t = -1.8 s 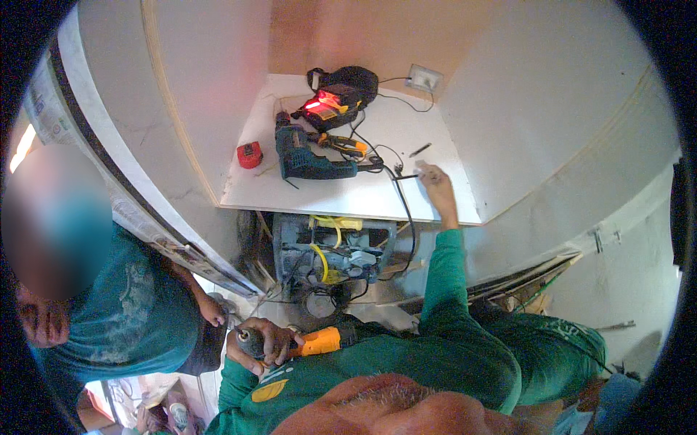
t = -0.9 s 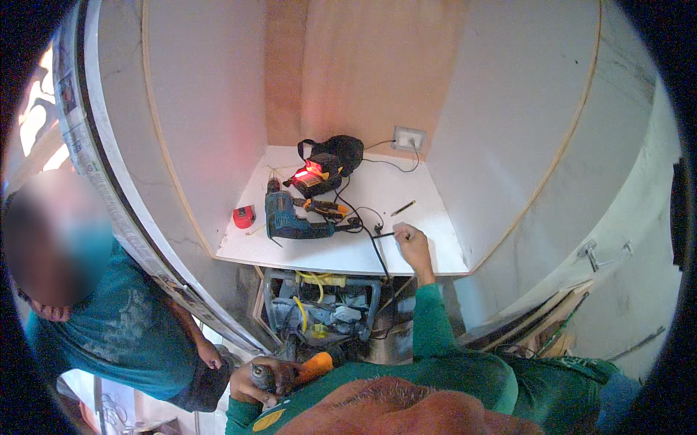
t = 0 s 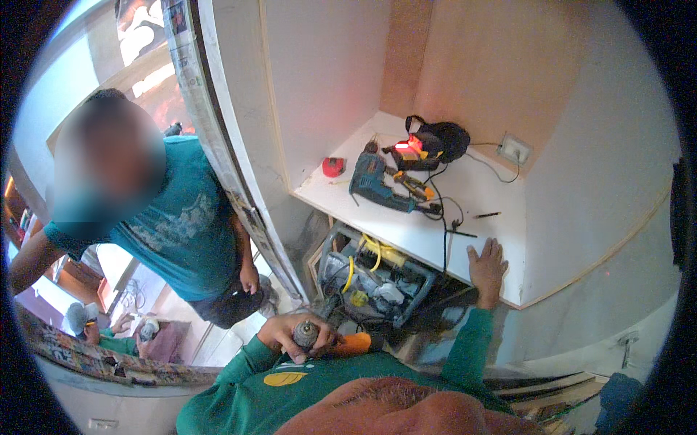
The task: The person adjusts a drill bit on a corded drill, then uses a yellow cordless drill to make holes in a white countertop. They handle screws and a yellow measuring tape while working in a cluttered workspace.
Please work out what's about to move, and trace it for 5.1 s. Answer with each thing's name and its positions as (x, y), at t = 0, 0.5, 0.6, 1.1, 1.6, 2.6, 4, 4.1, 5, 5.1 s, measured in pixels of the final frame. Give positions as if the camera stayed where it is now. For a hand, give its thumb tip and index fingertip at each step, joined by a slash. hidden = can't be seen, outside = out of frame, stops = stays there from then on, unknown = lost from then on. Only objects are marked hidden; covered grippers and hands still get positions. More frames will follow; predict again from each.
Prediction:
yellow cordless drill: (335, 344) (331, 346) (331, 344) (331, 350) (319, 359) (303, 349) (307, 335) (306, 335) (319, 346) (325, 349)
red tape measure: (333, 166) (333, 166) (333, 166) (333, 166) (333, 166) (333, 166) (298, 307) (299, 306) (303, 319) (306, 322)
left hand: (300, 366)/(312, 350) (296, 375)/(306, 360) (297, 375)/(306, 360) (309, 382)/(315, 364) (298, 365)/(308, 345) (272, 336)/(282, 322) (286, 302)/(309, 298) (285, 301)/(309, 297) (277, 316)/(313, 305) (281, 320)/(317, 309)
right hand: (471, 249)/(492, 240) (478, 250)/(492, 241) (481, 241)/(492, 232) (483, 215)/(483, 209) (418, 228)/(412, 220) (320, 235)/(325, 226) (302, 323)/(292, 291) (302, 324)/(292, 292) (353, 321)/(349, 304) (358, 318)/(354, 303)

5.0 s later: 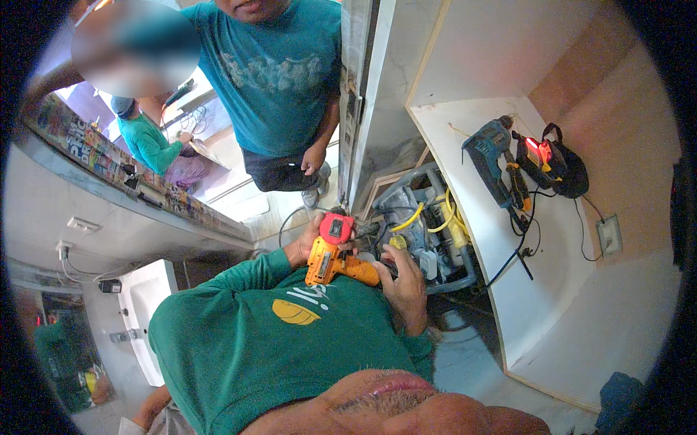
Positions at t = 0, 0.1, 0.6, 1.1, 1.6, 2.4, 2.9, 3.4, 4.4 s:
yellow cordless drill: (331, 263) (334, 269) (332, 283) (331, 253) (315, 248) (303, 248) (295, 247) (305, 242) (295, 240)
red tape measure: (335, 228) (337, 233) (329, 251) (323, 222) (304, 216) (291, 214) (277, 218) (295, 210) (268, 215)
blue corded drill: (489, 158) (489, 158) (489, 158) (489, 158) (496, 158) (502, 158) (503, 171) (533, 198) (523, 377)
left hand: (314, 210)/(354, 223) (316, 216)/(355, 229) (306, 233)/(343, 243) (303, 203)/(341, 219) (285, 201)/(324, 212) (272, 203)/(309, 205) (261, 209)/(294, 210) (280, 198)/(312, 208) (243, 216)/(277, 201)
right hand: (379, 265)/(388, 247) (385, 265)/(393, 250) (429, 257)/(433, 247) (489, 233)/(500, 225) (479, 181)/(506, 168) (490, 180)/(513, 170) (498, 192)/(513, 179) (519, 229)/(527, 227) (563, 401)/(580, 354)

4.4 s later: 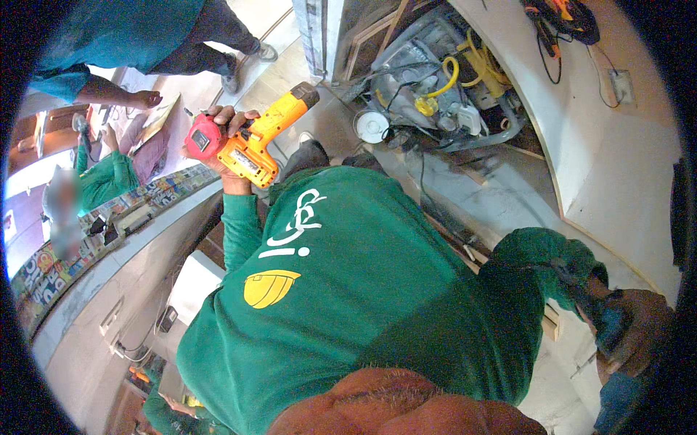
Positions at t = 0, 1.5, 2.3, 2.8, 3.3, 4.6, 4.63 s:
yellow cordless drill: (255, 147) hidden hidden hidden (273, 124) (256, 213) (258, 214)
red tape measure: (203, 138) hidden hidden hidden (235, 112) (255, 258) (255, 259)
blue corded drill: (606, 321) (590, 102) (604, 114) hidden hidden hidden hidden
yellow and black pliers: (543, 33) (543, 33) (543, 33) hidden hidden (263, 37) (259, 37)

